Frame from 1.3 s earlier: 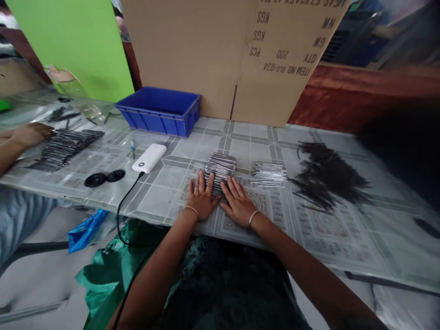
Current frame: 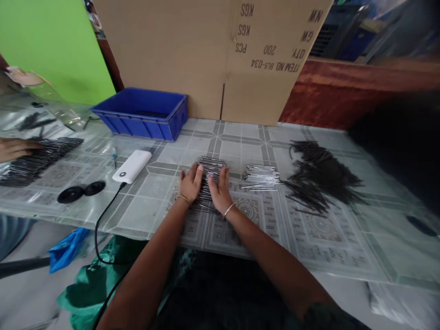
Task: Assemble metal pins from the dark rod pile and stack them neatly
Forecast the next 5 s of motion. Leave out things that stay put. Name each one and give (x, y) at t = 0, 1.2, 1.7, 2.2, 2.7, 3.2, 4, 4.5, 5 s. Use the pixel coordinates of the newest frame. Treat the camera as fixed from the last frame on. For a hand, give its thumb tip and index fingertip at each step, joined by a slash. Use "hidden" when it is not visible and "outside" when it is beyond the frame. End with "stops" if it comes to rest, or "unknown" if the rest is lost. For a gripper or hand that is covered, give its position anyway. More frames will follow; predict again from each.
silver metal pin: hidden hidden hidden (257, 185) (259, 184) (250, 208) (248, 207) (250, 206) (242, 204)
thin black sleeve: hidden hidden hidden hidden hidden (307, 201) (294, 214) (293, 216) (254, 207)
left hand: (199, 167)/(198, 163) (201, 176)/(192, 168) (198, 173)/(189, 166) unknown
right hand: (209, 178)/(224, 167) (209, 201)/(199, 188) (207, 200)/(208, 178) (267, 199)/(263, 189) (263, 194)/(263, 194) (292, 210)/(288, 204) (286, 213)/(282, 210) (284, 214)/(279, 211) (247, 208)/(246, 206)

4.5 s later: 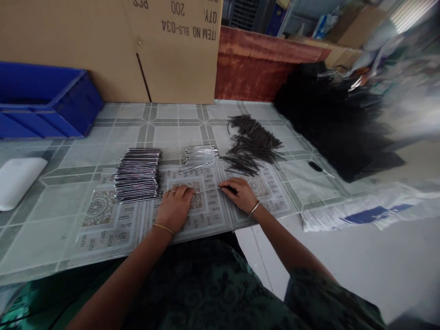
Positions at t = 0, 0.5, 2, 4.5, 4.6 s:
silver metal pin: (190, 192) (177, 192) hidden hidden hidden
thin black sleeve: (229, 188) (192, 191) hidden hidden hidden
left hand: (191, 197)/(193, 194) (176, 189)/(176, 184) (193, 173)/(194, 173) (242, 169)/(242, 171) (242, 168)/(243, 170)
right hand: (221, 189)/(218, 187) (185, 194)/(185, 193) (236, 178)/(233, 175) (246, 168)/(244, 171) (246, 168)/(243, 169)

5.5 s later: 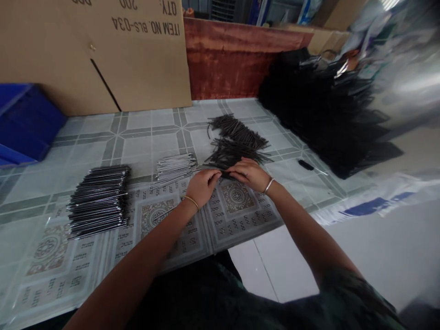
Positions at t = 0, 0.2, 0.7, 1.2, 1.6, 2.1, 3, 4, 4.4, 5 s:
silver metal pin: hidden hidden (190, 203) (173, 207) (173, 207) (169, 210) hidden hidden hidden hidden
thin black sleeve: (225, 172) (238, 163) (209, 201) (201, 199) (199, 200) (183, 206) hidden hidden hidden hidden
left hand: (221, 175)/(223, 176) (218, 172)/(219, 181) (198, 207)/(200, 204) (163, 213)/(164, 211) (163, 213)/(166, 211) (165, 215)/(165, 207) (57, 201)/(72, 188) (38, 204)/(62, 192) (49, 203)/(54, 189) (155, 193)/(160, 190)
right hand: (231, 174)/(225, 172) (237, 163)/(234, 162) (208, 204)/(197, 198) (194, 202)/(192, 199) (192, 202)/(190, 199) (176, 213)/(175, 207) (86, 193)/(104, 171) (100, 236)/(94, 197) (162, 198)/(158, 177) (217, 177)/(216, 176)

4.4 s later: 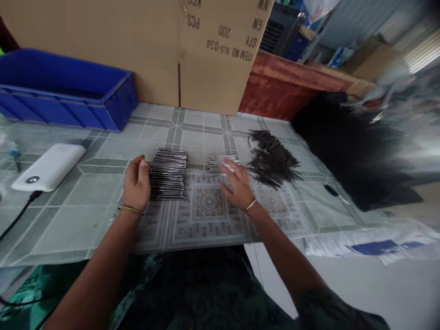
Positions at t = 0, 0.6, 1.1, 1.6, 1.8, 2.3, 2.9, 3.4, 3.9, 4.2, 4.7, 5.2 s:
silver metal pin: hidden (223, 175) (209, 175) (215, 186) (216, 188) (217, 189) (222, 193) (165, 178) hidden hidden hidden hidden
thin black sleeve: hidden (261, 177) (280, 160) (258, 175) (249, 188) (249, 190) (235, 191) (168, 179) hidden hidden hidden hidden
silver metal pin: hidden hidden hidden hidden hidden hidden hidden hidden (218, 174) (219, 180) (225, 174) (214, 188)
left hand: (151, 163)/(147, 154) (210, 178)/(210, 178) (207, 180)/(210, 177) (219, 192)/(219, 190) (219, 192)/(219, 190) (218, 192)/(219, 190) (222, 191)/(220, 181) (156, 178)/(143, 162) (166, 177)/(142, 166) (205, 189)/(207, 176) (211, 182)/(212, 178) (218, 191)/(216, 191)
right hand: (219, 183)/(219, 166) (259, 179)/(256, 178) (271, 160)/(269, 159) (257, 174)/(251, 172) (244, 189)/(240, 187) (242, 190)/(238, 188) (228, 194)/(226, 189) (160, 180)/(163, 178) (220, 179)/(214, 172) (227, 190)/(221, 181) (264, 177)/(262, 175) (261, 174)/(259, 173)

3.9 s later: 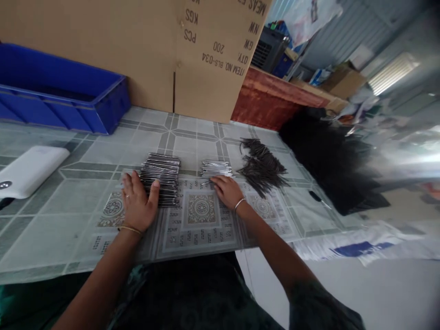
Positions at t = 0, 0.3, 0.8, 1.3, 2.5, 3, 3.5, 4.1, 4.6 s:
silver metal pin: (210, 181) (212, 186) (218, 181) (207, 194) (213, 196) (209, 196) (211, 196) (185, 202) (154, 210)
thin black sleeve: hidden hidden hidden (253, 176) (282, 162) (242, 195) (240, 197) (196, 203) (157, 209)
left hand: (158, 184)/(133, 172) (198, 195)/(200, 183) (204, 188)/(205, 185) (210, 198)/(208, 197) (211, 198)/(208, 197) (211, 197)/(209, 196) (209, 199)/(209, 196) (185, 208)/(181, 195) (150, 228)/(135, 208)
right hand: (213, 185)/(207, 178) (220, 197)/(213, 187) (255, 184)/(252, 181) (252, 181)/(250, 180) (275, 155)/(273, 156) (234, 196)/(231, 191) (233, 198)/(231, 196) (185, 207)/(187, 206) (159, 213)/(162, 206)

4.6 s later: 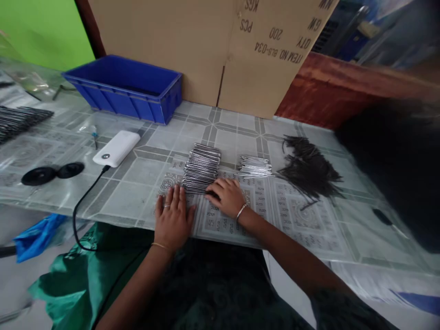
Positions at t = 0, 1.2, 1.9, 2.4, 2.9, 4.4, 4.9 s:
silver metal pin: hidden (247, 176) (252, 188) (252, 192) (251, 192) (255, 191) (203, 166)
thin black sleeve: (310, 204) (306, 205) (285, 195) (285, 197) (286, 198) (266, 197) (207, 168)
left hand: (194, 207)/(184, 188) (252, 187)/(251, 180) (251, 191)/(249, 188) (249, 197)/(249, 195) (251, 196)/(249, 193) (257, 194)/(253, 185) (202, 170)/(193, 152)
right hand: (201, 196)/(203, 190) (303, 207)/(297, 203) (278, 194)/(275, 192) (278, 196)/(275, 194) (280, 197)/(277, 195) (257, 197)/(257, 196) (201, 169)/(202, 170)

